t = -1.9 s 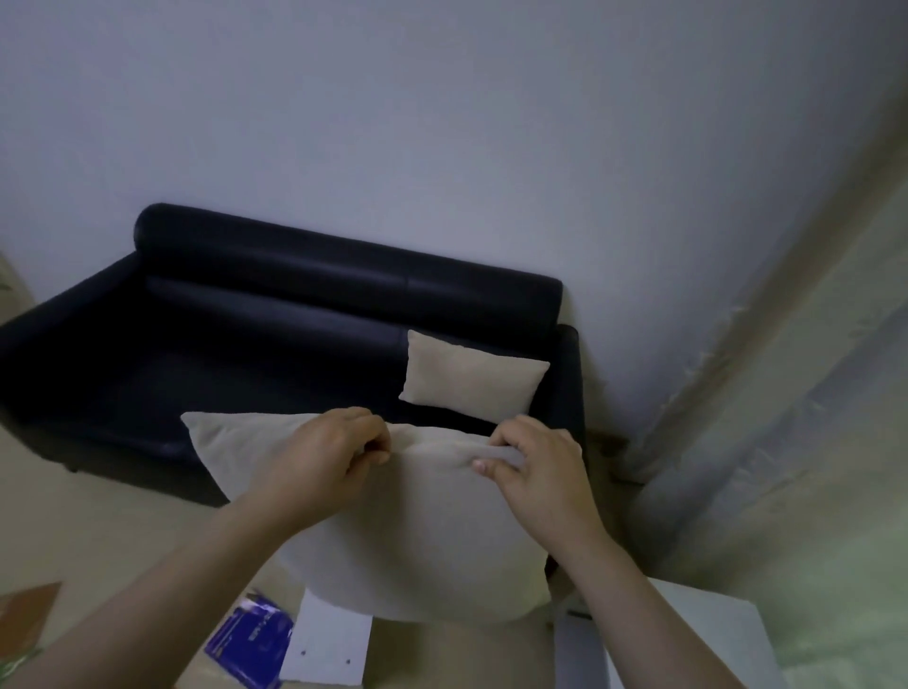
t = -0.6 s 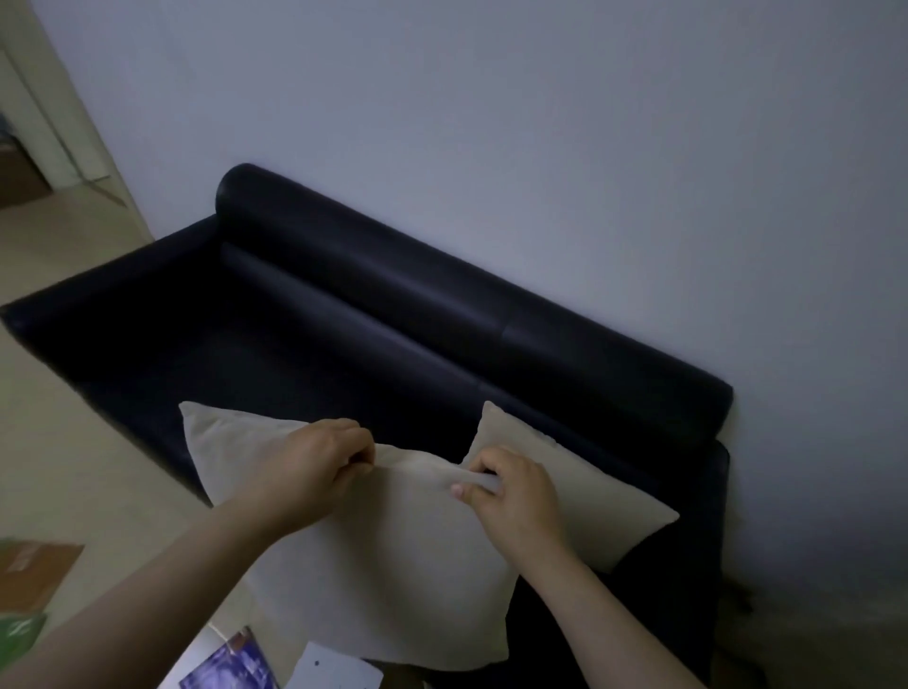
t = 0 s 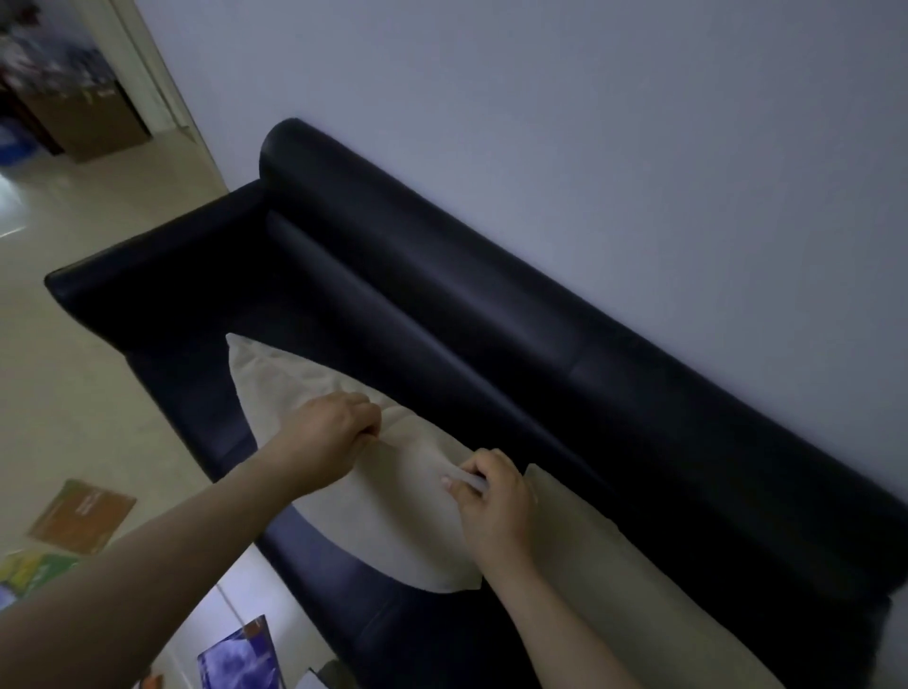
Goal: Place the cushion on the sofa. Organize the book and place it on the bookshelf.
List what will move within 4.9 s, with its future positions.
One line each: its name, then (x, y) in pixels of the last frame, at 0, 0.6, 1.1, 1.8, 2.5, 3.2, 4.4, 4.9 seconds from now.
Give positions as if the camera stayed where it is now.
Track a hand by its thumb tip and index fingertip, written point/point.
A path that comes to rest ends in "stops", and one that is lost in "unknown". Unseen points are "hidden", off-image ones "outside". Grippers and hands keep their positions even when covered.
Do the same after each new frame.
square beige cushion: (380, 476) (421, 399) (434, 387) stops
left hand: (369, 424)/(370, 440) (416, 384)/(422, 384) (418, 426)/(419, 416) (333, 569)/(336, 567) outside unknown
right hand: (444, 477)/(465, 491) (483, 406)/(491, 413) (494, 436)/(504, 410) (438, 605)/(437, 581) outside unknown

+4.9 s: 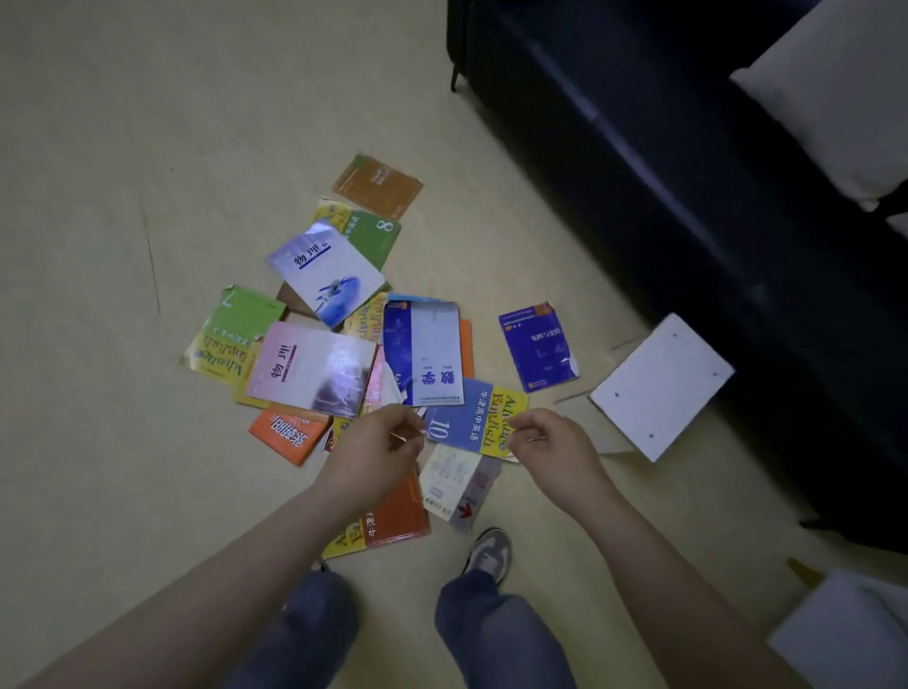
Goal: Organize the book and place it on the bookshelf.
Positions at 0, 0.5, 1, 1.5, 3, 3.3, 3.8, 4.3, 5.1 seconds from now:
blue and white math textbook: (424, 352) (424, 352) (424, 352) (420, 354) (433, 402) (443, 400) (449, 411) (456, 454) (456, 454)
pink physics textbook: (312, 369) (312, 369) (312, 369) (312, 369) (312, 369) (312, 371) (325, 376) (327, 377) (376, 388)
left hand: (419, 429)/(423, 422) (376, 424)/(372, 412) (363, 406)/(352, 389) (365, 407)/(341, 377) (363, 407)/(352, 389) (364, 405)/(356, 389) (377, 401)/(374, 400) (352, 419)/(361, 394) (396, 429)/(397, 420)
right hand: (512, 432)/(508, 420) (429, 419)/(429, 410) (410, 404)/(408, 378) (414, 411)/(412, 378) (413, 415)/(392, 379) (409, 403)/(418, 359) (424, 385)/(441, 364) (386, 385)/(392, 388) (427, 395)/(424, 394)

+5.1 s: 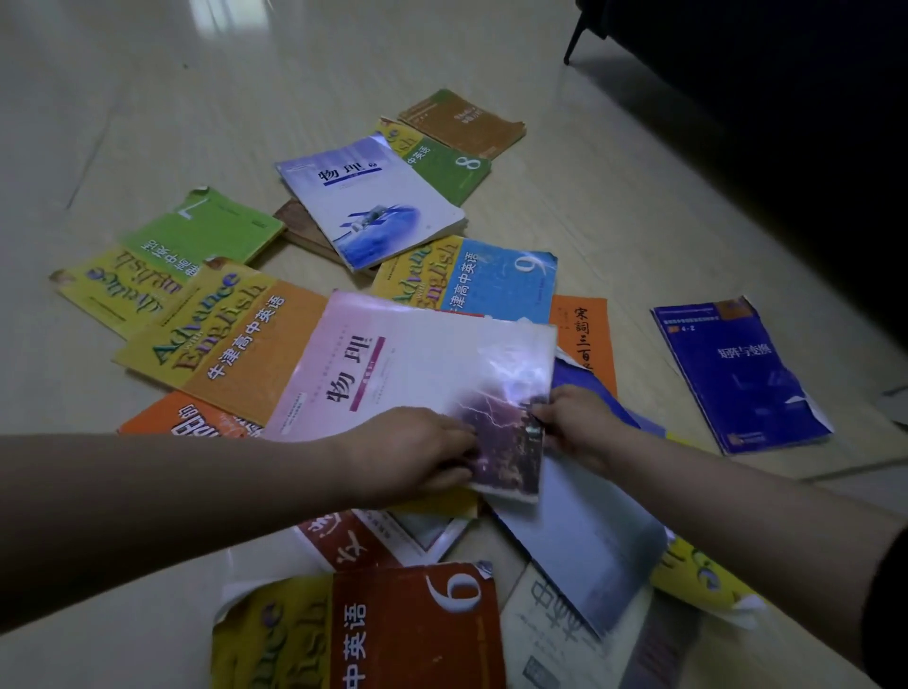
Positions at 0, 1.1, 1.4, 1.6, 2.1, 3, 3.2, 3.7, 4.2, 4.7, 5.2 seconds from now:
blue and white math textbook: (585, 523) (585, 523) (585, 523) (585, 523) (585, 523) (585, 523) (585, 523) (585, 523) (585, 523) (585, 523) (626, 620)
pink physics textbook: (418, 395) (521, 452) (523, 456) (523, 456) (523, 456) (523, 456) (523, 456) (523, 456) (523, 456) (523, 456) (503, 330)
lavender physics textbook with satellite cover: (369, 200) (369, 200) (369, 200) (369, 200) (372, 193) (421, 236) (465, 285) (511, 403) (506, 452) stops
left hand: (477, 468)/(473, 451) (395, 349)/(383, 350) (390, 298)/(380, 289) (394, 292)/(382, 291) (399, 277)/(379, 274) (470, 327)/(438, 292) (531, 403)/(495, 353) (528, 411)/(487, 408) (473, 449)/(450, 435) (463, 493)/(440, 534) (444, 462)/(424, 499)
right hand: (536, 416)/(529, 410) (464, 378)/(470, 339) (452, 349)/(462, 316) (457, 347)/(461, 315) (456, 347)/(462, 313) (536, 308)/(525, 305) (547, 330)/(538, 346) (618, 428)/(605, 410) (616, 439)/(635, 392) (525, 413)/(555, 354) (537, 415)/(582, 375)

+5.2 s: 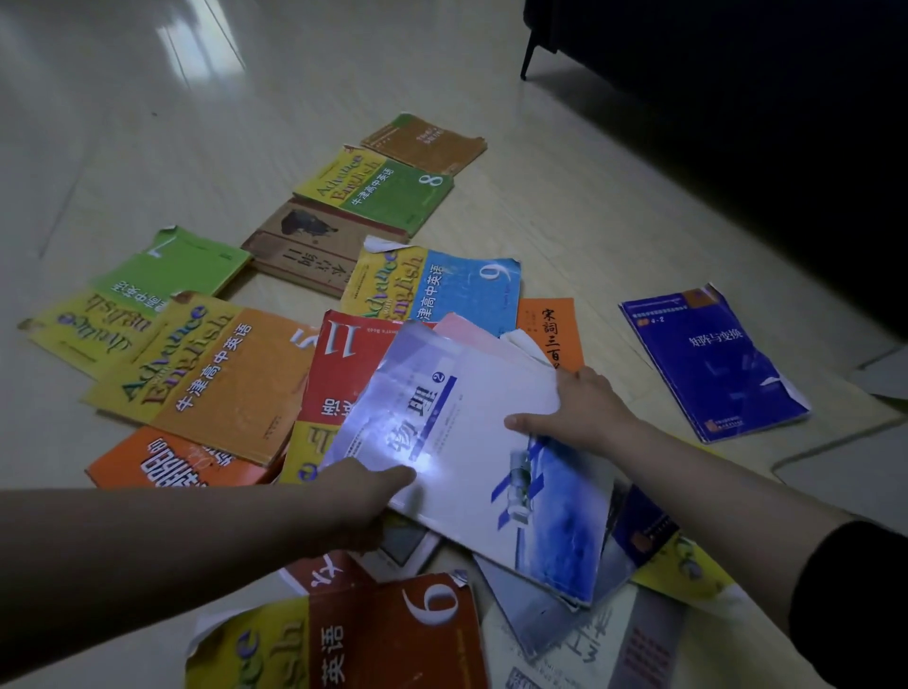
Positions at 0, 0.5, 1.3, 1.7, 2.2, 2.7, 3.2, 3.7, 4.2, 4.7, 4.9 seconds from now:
blue and white math textbook: (546, 604) (572, 589) (569, 607) outside outside outside outside hidden hidden hidden hidden
pink physics textbook: (475, 338) (528, 602) (542, 587) (634, 647) hidden hidden hidden hidden hidden hidden hidden
lavender physics textbook with satellite cover: (475, 455) (492, 448) (553, 448) (721, 485) (849, 556) outside outside outside outside outside outside
left hand: (410, 472)/(391, 511) (448, 430)/(421, 435) (493, 443)/(488, 426) (625, 465)/(622, 438) (696, 515)/(706, 454) outside outside outside outside outside outside
right hand: (504, 418)/(550, 374) (522, 432)/(565, 411) (607, 440)/(618, 439) (794, 534)/(817, 517) (875, 650)/(906, 610) outside outside outside outside outside outside

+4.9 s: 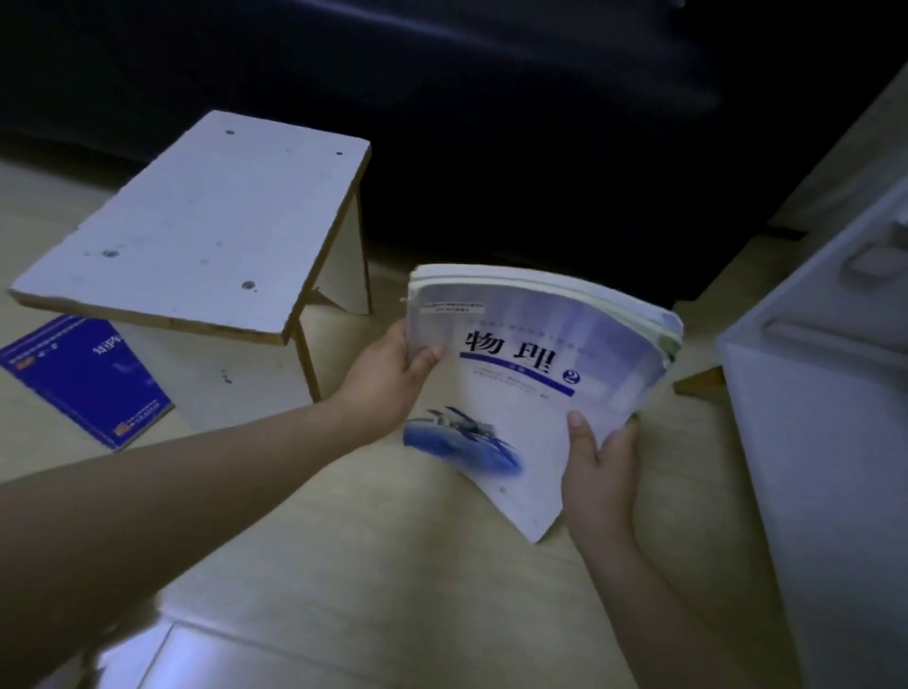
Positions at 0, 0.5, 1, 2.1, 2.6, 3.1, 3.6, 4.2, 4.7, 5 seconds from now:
lavender physics textbook with satellite cover: (518, 395) (530, 437) (572, 418) outside outside outside outside outside outside outside
left hand: (445, 343)/(439, 325) (457, 381)/(456, 355) (484, 374)/(493, 370) (852, 262)/(836, 268) (886, 265)/(861, 268) (886, 302)/(885, 282) (851, 338)/(869, 307) (882, 306)/(887, 287) (870, 296)/(893, 270) (865, 300)/(890, 272)
right hand: (579, 414)/(593, 404) (585, 473)/(595, 452) (643, 439)/(633, 447) outside outside outside outside outside (831, 394)/outside (795, 390)/(882, 418)

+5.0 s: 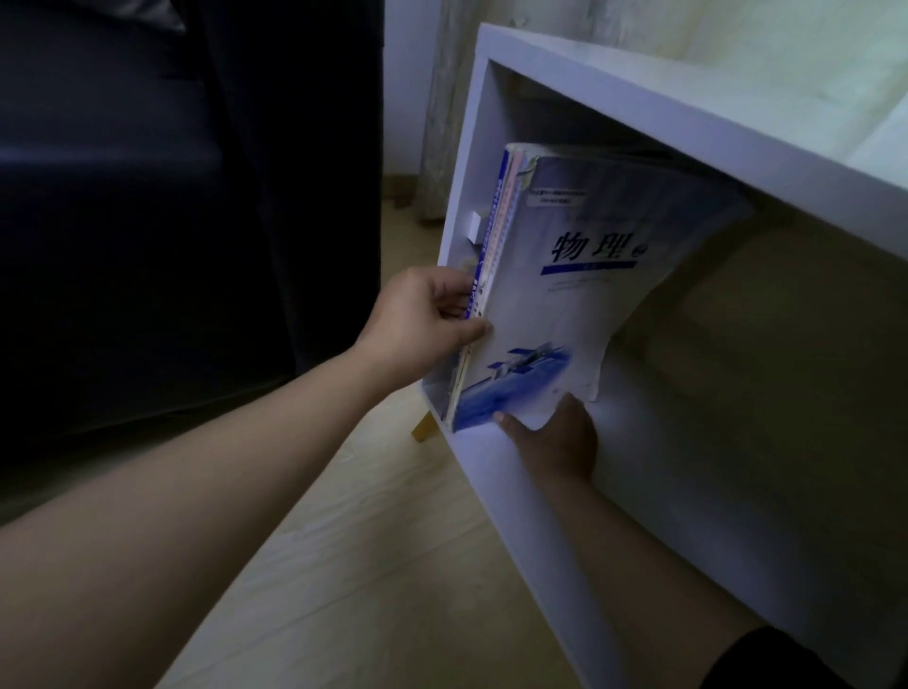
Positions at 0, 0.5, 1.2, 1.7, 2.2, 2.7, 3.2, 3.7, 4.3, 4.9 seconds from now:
blue and white math textbook: (492, 220) (496, 217) (482, 220) (481, 226) (483, 233) (477, 252) (477, 252) (477, 252) hidden hidden
pink physics textbook: (502, 220) (503, 217) (491, 221) (490, 226) (491, 234) (487, 252) (487, 252) (487, 252) hidden hidden
lavender physics textbook with satellite cover: (570, 284) (565, 268) (565, 263) (564, 262) (566, 263) (567, 268) (567, 268) (567, 268) hidden hidden
left hand: (487, 327)/(493, 290) (483, 308)/(489, 279) (474, 341)/(463, 358) (478, 344)/(469, 357) (483, 345)/(464, 365) (450, 368)/(436, 350) (354, 443)/(343, 414) outside unknown
right hand: (496, 406)/(565, 388) (502, 388)/(573, 374) (504, 385)/(562, 361) (523, 375)/(564, 351) (525, 386)/(560, 359) (526, 390)/(552, 366) (420, 425)/(418, 406) (123, 673)/(115, 629) outside unknown

